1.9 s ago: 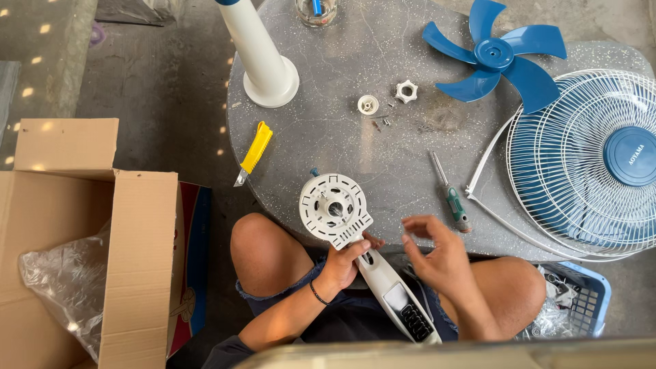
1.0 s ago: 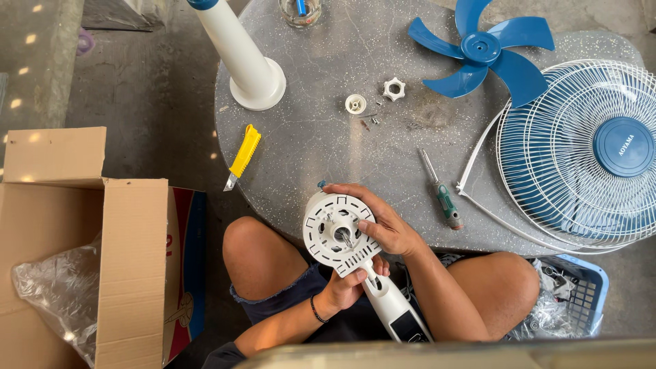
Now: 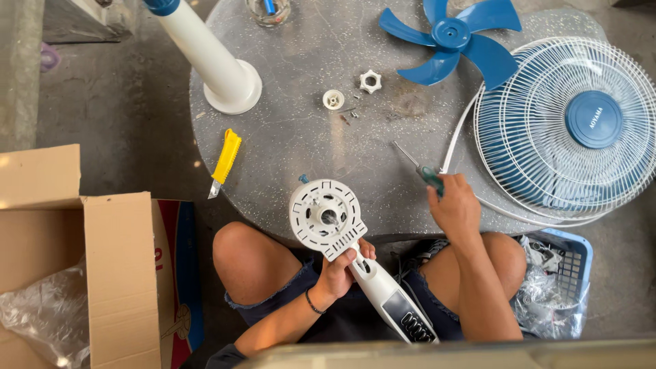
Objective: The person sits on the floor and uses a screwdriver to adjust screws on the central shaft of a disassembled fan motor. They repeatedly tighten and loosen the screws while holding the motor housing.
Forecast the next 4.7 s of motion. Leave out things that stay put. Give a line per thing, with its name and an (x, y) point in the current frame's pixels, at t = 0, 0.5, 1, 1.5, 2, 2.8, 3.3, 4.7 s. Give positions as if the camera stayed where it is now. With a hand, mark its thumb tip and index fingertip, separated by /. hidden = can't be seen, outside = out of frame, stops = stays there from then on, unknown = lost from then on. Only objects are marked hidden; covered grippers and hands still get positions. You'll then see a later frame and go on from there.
white fan motor housing with control panel: (336, 234) (320, 192) (312, 159) (311, 162) (312, 163) (314, 164) (310, 171) (301, 174)
green-handled screwdriver: (425, 173) (388, 173) (334, 148) (325, 146) (323, 148) (330, 149) (406, 178) (382, 213)
left hand: (352, 253)/(359, 245) (333, 210)/(337, 200) (322, 177)/(327, 172) (322, 181)/(327, 177) (323, 182)/(330, 178) (325, 182)/(330, 180) (331, 190)/(330, 183) (329, 194)/(322, 184)
right hand: (427, 187)/(438, 177) (414, 191)/(413, 164) (358, 165)/(356, 139) (347, 163)/(346, 138) (347, 166)/(343, 140) (351, 162)/(352, 138) (427, 194)/(426, 173) (396, 224)/(393, 210)

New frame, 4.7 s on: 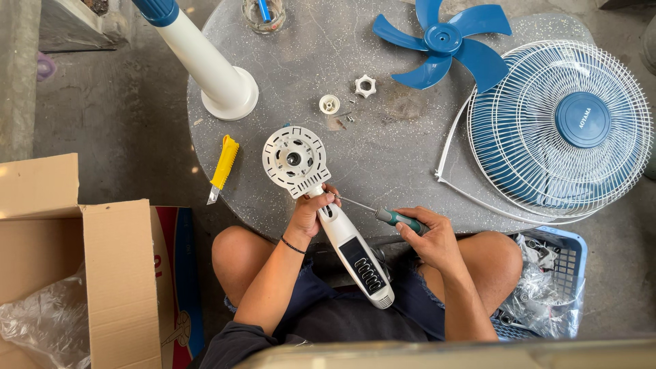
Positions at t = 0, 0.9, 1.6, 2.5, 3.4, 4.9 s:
white fan motor housing with control panel: (302, 178) (303, 179) (326, 203) stops
green-handled screwdriver: (383, 215) (379, 219) (406, 211) (377, 203) (362, 198) (362, 203)
left hand: (331, 198)/(324, 188) (333, 199)/(327, 184) (347, 227)/(347, 215) (337, 223)/(342, 209) (346, 222)/(348, 206) (352, 224)/(349, 213)
right hand: (398, 226)/(395, 213) (393, 233)/(392, 219) (427, 235)/(429, 208) (398, 226)/(394, 204) (381, 226)/(371, 198) (378, 229)/(383, 219)

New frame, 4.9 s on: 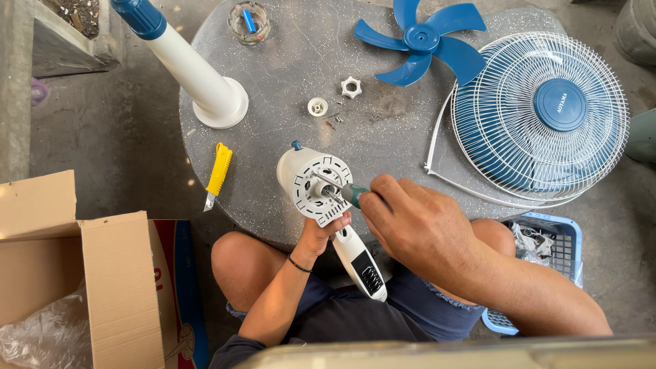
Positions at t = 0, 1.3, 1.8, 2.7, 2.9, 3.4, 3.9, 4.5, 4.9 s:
white fan motor housing with control panel: (322, 199) (324, 198) (325, 198) (329, 199) (331, 200) (332, 199) stops
green-handled screwdriver: (351, 192) (367, 180) (369, 177) (379, 181) (382, 182) (388, 181) (396, 182) stops
left hand: (347, 221)/(344, 212) (351, 218)/(346, 205) (352, 218)/(346, 201) (355, 221)/(351, 206) (357, 221)/(352, 205) (359, 221)/(354, 206) (362, 221)/(359, 209) (361, 219)/(358, 205) (361, 217)/(357, 202)
right hand: (368, 215)/(371, 205) (383, 205)/(393, 174) (383, 198)/(401, 176) (390, 195)/(414, 181) (400, 199)/(412, 178) (401, 196)/(427, 184) (406, 195)/(433, 182) (418, 205)/(423, 174) (412, 208)/(423, 170)

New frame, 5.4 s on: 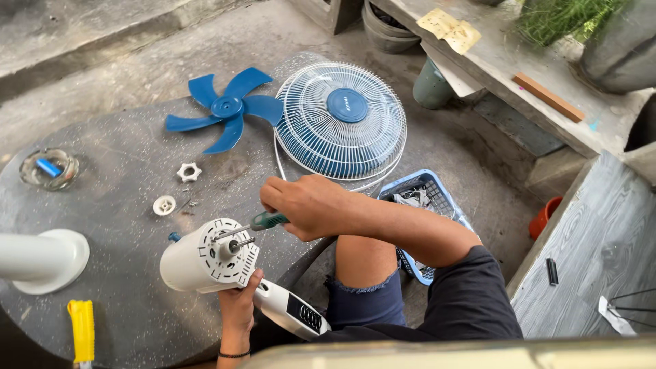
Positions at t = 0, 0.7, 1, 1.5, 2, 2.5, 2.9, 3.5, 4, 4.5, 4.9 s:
right hand: (284, 229)/(275, 207) (280, 234)/(288, 211) (294, 230)/(283, 208) (295, 228)/(284, 206) (287, 236)/(281, 215) (284, 234)/(282, 217) (286, 237)/(280, 218) (280, 237)/(286, 218) (280, 236)/(289, 216) (283, 248)/(282, 213) (279, 244)/(279, 213)

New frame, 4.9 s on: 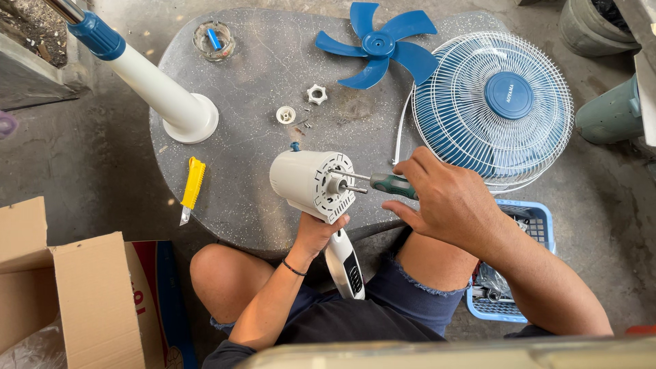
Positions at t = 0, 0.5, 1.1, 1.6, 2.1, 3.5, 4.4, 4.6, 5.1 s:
white fan motor housing with control panel: (320, 196) (323, 197) (325, 198) (324, 198) (305, 217) (319, 203) stops
green-handled screwdriver: (380, 181) (380, 184) (381, 182) (381, 183) (389, 241) (364, 194) stops
left hand: (347, 219)/(341, 202) (348, 219)/(343, 204) (349, 220)/(343, 203) (350, 221)/(345, 204) (340, 245)/(333, 224) (342, 226)/(338, 205) (334, 233)/(339, 209) (334, 232)/(340, 211) (342, 229)/(337, 216)
right hand: (389, 206)/(405, 175) (393, 211)/(405, 176) (396, 202)/(402, 181) (397, 200)/(408, 183) (403, 259)/(417, 241) (387, 214)/(385, 193) (381, 227)/(392, 202) (379, 226)/(396, 196) (381, 218)/(396, 196)

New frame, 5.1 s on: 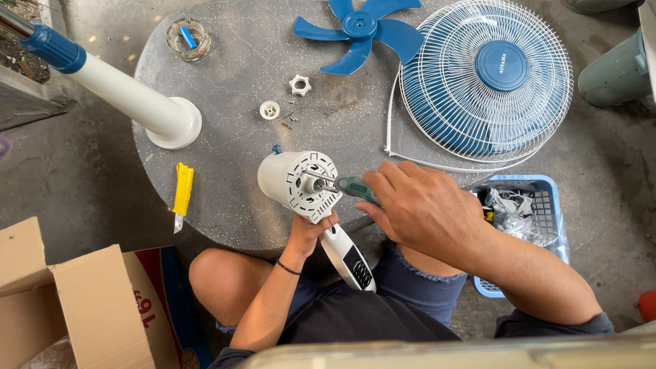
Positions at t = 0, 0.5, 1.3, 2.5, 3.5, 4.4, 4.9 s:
white fan motor housing with control panel: (312, 196) (313, 196) (304, 206) (306, 202) (307, 203) (289, 212) (271, 217)
green-handled screwdriver: (344, 184) (349, 185) (350, 163) (337, 220) stops
left hand: (335, 221)/(330, 207) (337, 221)/(332, 207) (322, 225)/(324, 216) (327, 221)/(329, 205) (325, 221)/(328, 208) (310, 228)/(310, 214) (294, 230)/(292, 220)
right hand: (363, 209)/(375, 185) (367, 209)/(376, 184) (356, 175)/(363, 163) (325, 217)/(290, 152) (329, 214)/(295, 148) (322, 177)/(322, 168) (317, 171)/(319, 165)

